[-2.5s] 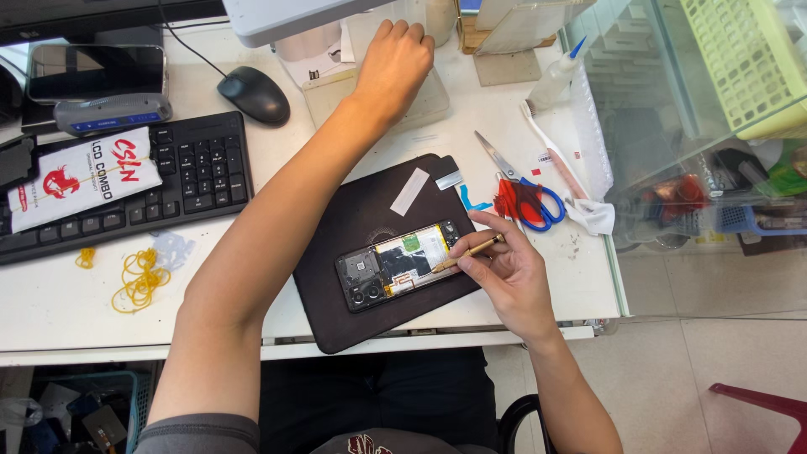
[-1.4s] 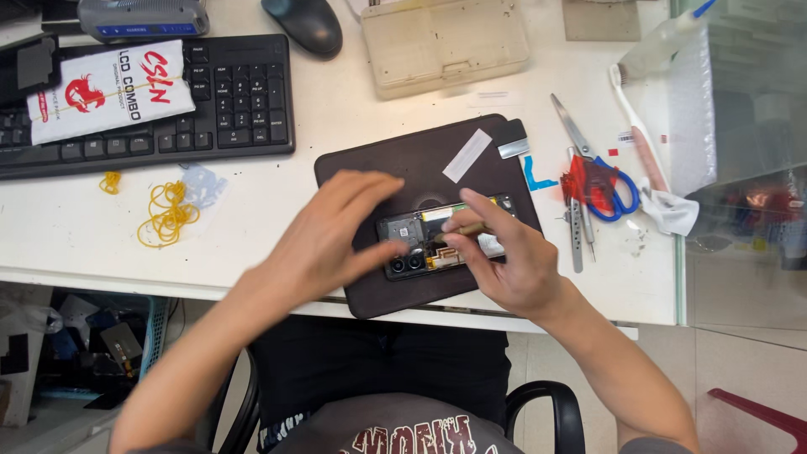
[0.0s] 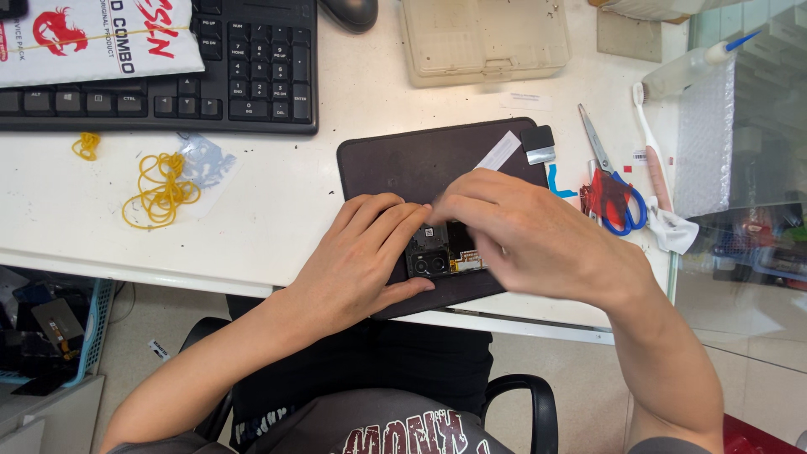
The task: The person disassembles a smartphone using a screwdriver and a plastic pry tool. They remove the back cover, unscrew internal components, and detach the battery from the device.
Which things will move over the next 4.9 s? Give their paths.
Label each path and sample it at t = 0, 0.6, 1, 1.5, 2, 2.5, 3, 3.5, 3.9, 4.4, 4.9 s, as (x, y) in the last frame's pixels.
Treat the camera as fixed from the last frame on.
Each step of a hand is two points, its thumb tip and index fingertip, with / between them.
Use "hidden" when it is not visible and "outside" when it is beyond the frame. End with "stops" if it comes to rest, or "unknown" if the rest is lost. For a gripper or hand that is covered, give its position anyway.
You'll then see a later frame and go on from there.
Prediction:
gold precision screwdriver: hidden (461, 215) (472, 212) (475, 206) (478, 201) (492, 194) (499, 189) (614, 138) (717, 94) (600, 179) (547, 201)
opened black smartphone with exposed battery: (469, 243) (467, 243) (468, 243) (471, 247) (471, 242) (475, 246) (488, 247) (499, 245) (499, 245) (499, 232) (449, 233)
left hand: (427, 291)/(422, 210) (425, 291)/(429, 224) (426, 291)/(435, 227) (428, 292)/(439, 226) (428, 293)/(437, 225) (428, 294)/(439, 226) (435, 274)/(435, 223) (478, 168)/(471, 164) outside (479, 268)/(500, 192) (431, 275)/(454, 205)
right hand: (470, 233)/(438, 218) (470, 231)/(441, 162) (466, 216)/(441, 157) (460, 209)/(455, 146) (457, 227)/(447, 154) (468, 206)/(453, 149) (486, 203)/(470, 136) (592, 150)/(624, 69) (703, 91)/(768, 30) (570, 181)/(626, 125) (523, 205)/(562, 161)

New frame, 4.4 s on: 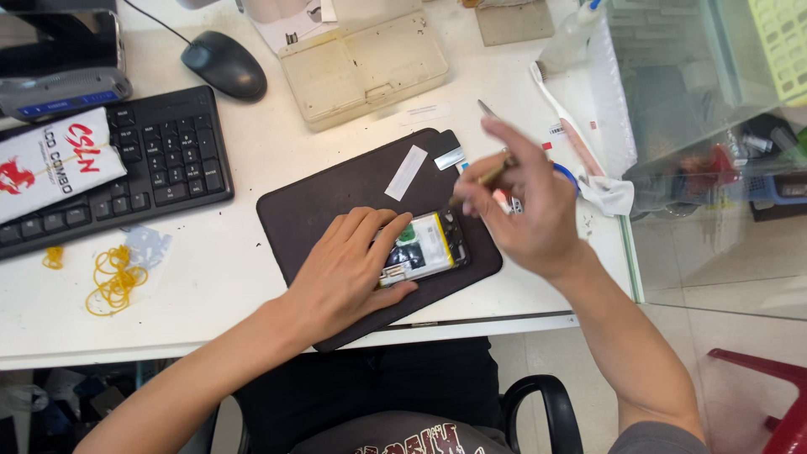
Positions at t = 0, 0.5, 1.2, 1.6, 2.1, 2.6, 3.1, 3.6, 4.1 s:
gold precision screwdriver: (485, 178) (449, 210) (438, 227) (419, 225) (422, 217) (421, 217) (427, 212) (431, 203) (441, 198)
opened black smartphone with exposed battery: (406, 251) (362, 262) (361, 259) (349, 263) (349, 263) (351, 268) stops
left hand: (411, 287)/(407, 211) (367, 303)/(370, 233) (376, 308)/(369, 213) (390, 298)/(391, 224) (392, 296)/(403, 237) (394, 303)/(407, 238) (393, 302)/(408, 237) (392, 303)/(410, 236) (399, 303)/(408, 242)
right hand: (462, 186)/(487, 122) (435, 217)/(445, 170) (417, 236)/(434, 223) (420, 242)/(395, 215) (420, 236)/(382, 187) (411, 211)/(385, 158) (424, 224)/(382, 176) (431, 221)/(391, 161) (425, 208)/(402, 153)

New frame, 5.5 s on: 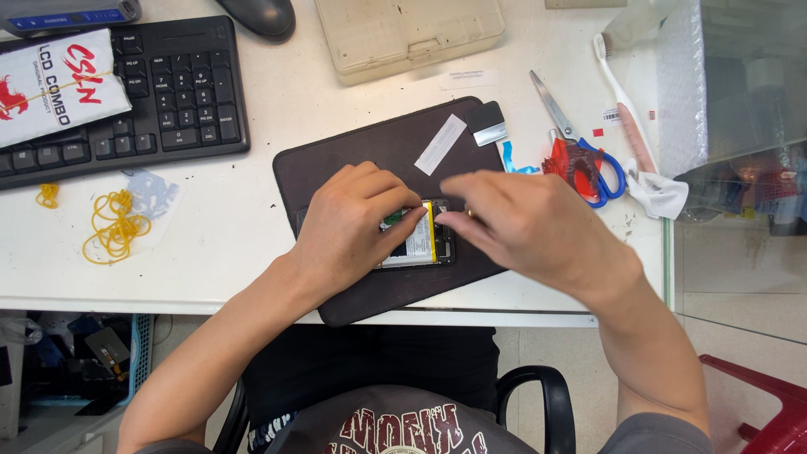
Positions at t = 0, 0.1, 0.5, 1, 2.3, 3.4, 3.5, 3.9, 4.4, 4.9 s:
gold precision screwdriver: (469, 212) (466, 213) (454, 220) (471, 206) (485, 200) (497, 207) (496, 207) (501, 210) (473, 235) (454, 232)
left hand: (418, 216)/(411, 209) (420, 220)/(412, 211) (417, 222)/(409, 211) (420, 238)/(439, 220) (423, 237)/(442, 220) (436, 239)/(432, 225) (437, 241)/(433, 227) (430, 221)/(429, 208) (423, 216)/(426, 203) (411, 233)/(418, 220)
right hand: (448, 226)/(455, 189) (444, 228)/(458, 214) (481, 232)/(416, 180) (457, 212)/(442, 153) (465, 215)/(453, 152) (488, 219)/(480, 151) (486, 218)/(478, 150) (489, 218)/(483, 157) (466, 251)/(444, 202) (447, 241)/(424, 186)

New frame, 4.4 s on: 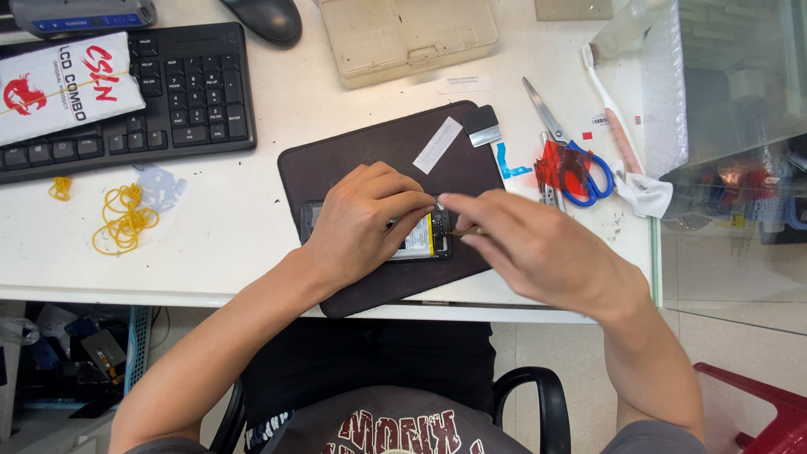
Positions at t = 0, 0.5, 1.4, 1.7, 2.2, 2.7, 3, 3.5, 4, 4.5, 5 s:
gold precision screwdriver: (472, 231) (454, 226) (456, 227) (457, 228) hidden hidden hidden hidden hidden (493, 220) (484, 220)
left hand: (424, 215)/(427, 202) (412, 231)/(419, 218) (420, 250)/(434, 232) (422, 251)/(434, 233) (425, 248)/(436, 233) (425, 248)/(434, 233) (429, 248)/(433, 233) (428, 249)/(432, 235) (430, 250)/(434, 233) (411, 250)/(415, 239) (424, 245)/(420, 236)
right hand: (465, 246)/(444, 199) (447, 235)/(425, 182) (456, 251)/(418, 204) (446, 248)/(422, 193) (452, 225)/(435, 176) (457, 234)/(432, 186) (449, 228)/(441, 172) (455, 241)/(423, 192) (458, 238)/(421, 195) (490, 221)/(507, 167) (480, 226)/(503, 173)

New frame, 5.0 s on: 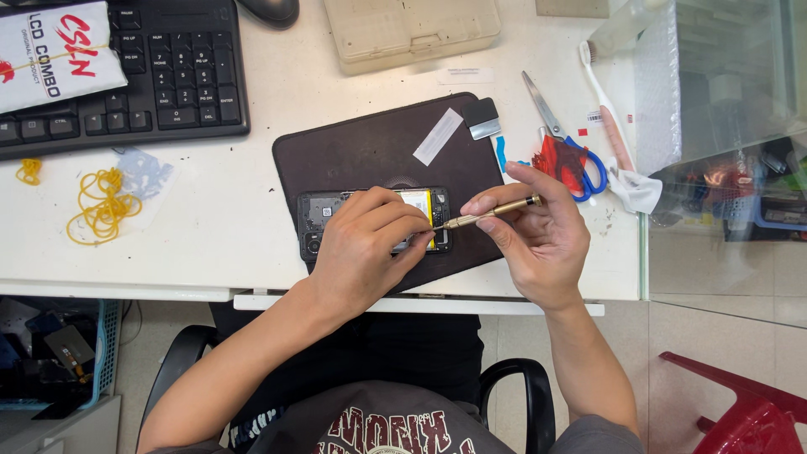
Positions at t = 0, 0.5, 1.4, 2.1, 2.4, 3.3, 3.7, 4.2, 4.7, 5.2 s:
gold precision screwdriver: (489, 213) (484, 204) (494, 228) (455, 239) (458, 237) (465, 232) (464, 231) (469, 230) (492, 233) (502, 227)
left hand: (428, 238)/(424, 229) (405, 224)/(404, 211) (409, 236)/(410, 221) (403, 246)/(412, 227) (401, 248)/(411, 228) (421, 262)/(433, 240) (422, 263)/(436, 241) (422, 260)/(437, 241) (424, 260)/(438, 242) (439, 252)/(439, 240)
right hand: (484, 220)/(510, 167) (478, 209)/(505, 161) (487, 230)/(515, 184) (450, 253)/(467, 225) (473, 261)/(436, 244) (470, 250)/(442, 197) (464, 241)/(438, 191) (466, 238)/(450, 189) (487, 246)/(464, 194) (496, 238)/(492, 182)

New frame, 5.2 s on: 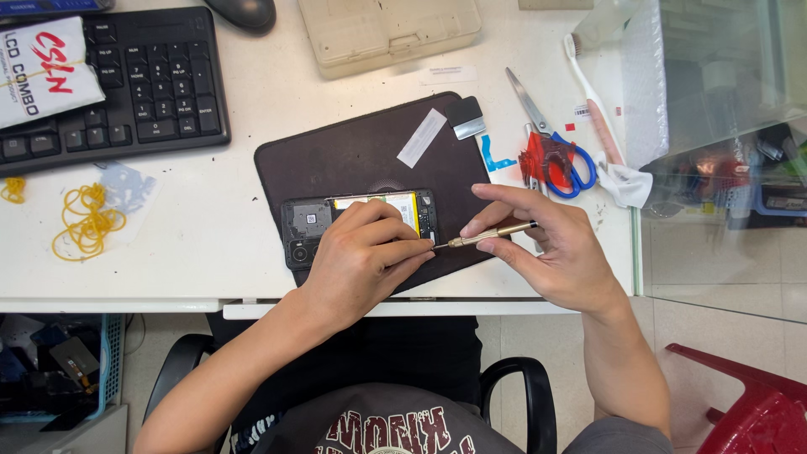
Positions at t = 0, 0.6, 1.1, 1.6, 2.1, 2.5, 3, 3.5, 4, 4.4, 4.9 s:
gold precision screwdriver: (489, 235) (521, 210) (534, 209) (530, 213) (481, 235) (475, 241) (467, 245) (458, 249) (448, 254) (472, 248) (532, 226)
opened black smartphone with exposed battery: (359, 228) (370, 220) (370, 220) (370, 220) (373, 221) (375, 222) (378, 225) (376, 225) (378, 224) (377, 221) (366, 219)
left hand: (427, 260)/(426, 248) (437, 16)/(426, 21) outside (447, 96)/(445, 70) (378, 264)/(374, 188) (381, 264)/(376, 193) (382, 265)/(380, 199) (380, 266)/(378, 201) (383, 264)/(379, 202) (394, 266)/(394, 211) (413, 263)/(424, 242)
right hand: (484, 245)/(477, 188) (512, 217)/(529, 162) (522, 214)/(542, 162) (523, 213)/(556, 163) (460, 240)/(494, 193) (453, 245)/(482, 206) (463, 276)/(422, 253) (477, 268)/(428, 233) (470, 265)/(426, 217) (465, 261)/(444, 210) (524, 228)/(557, 181)

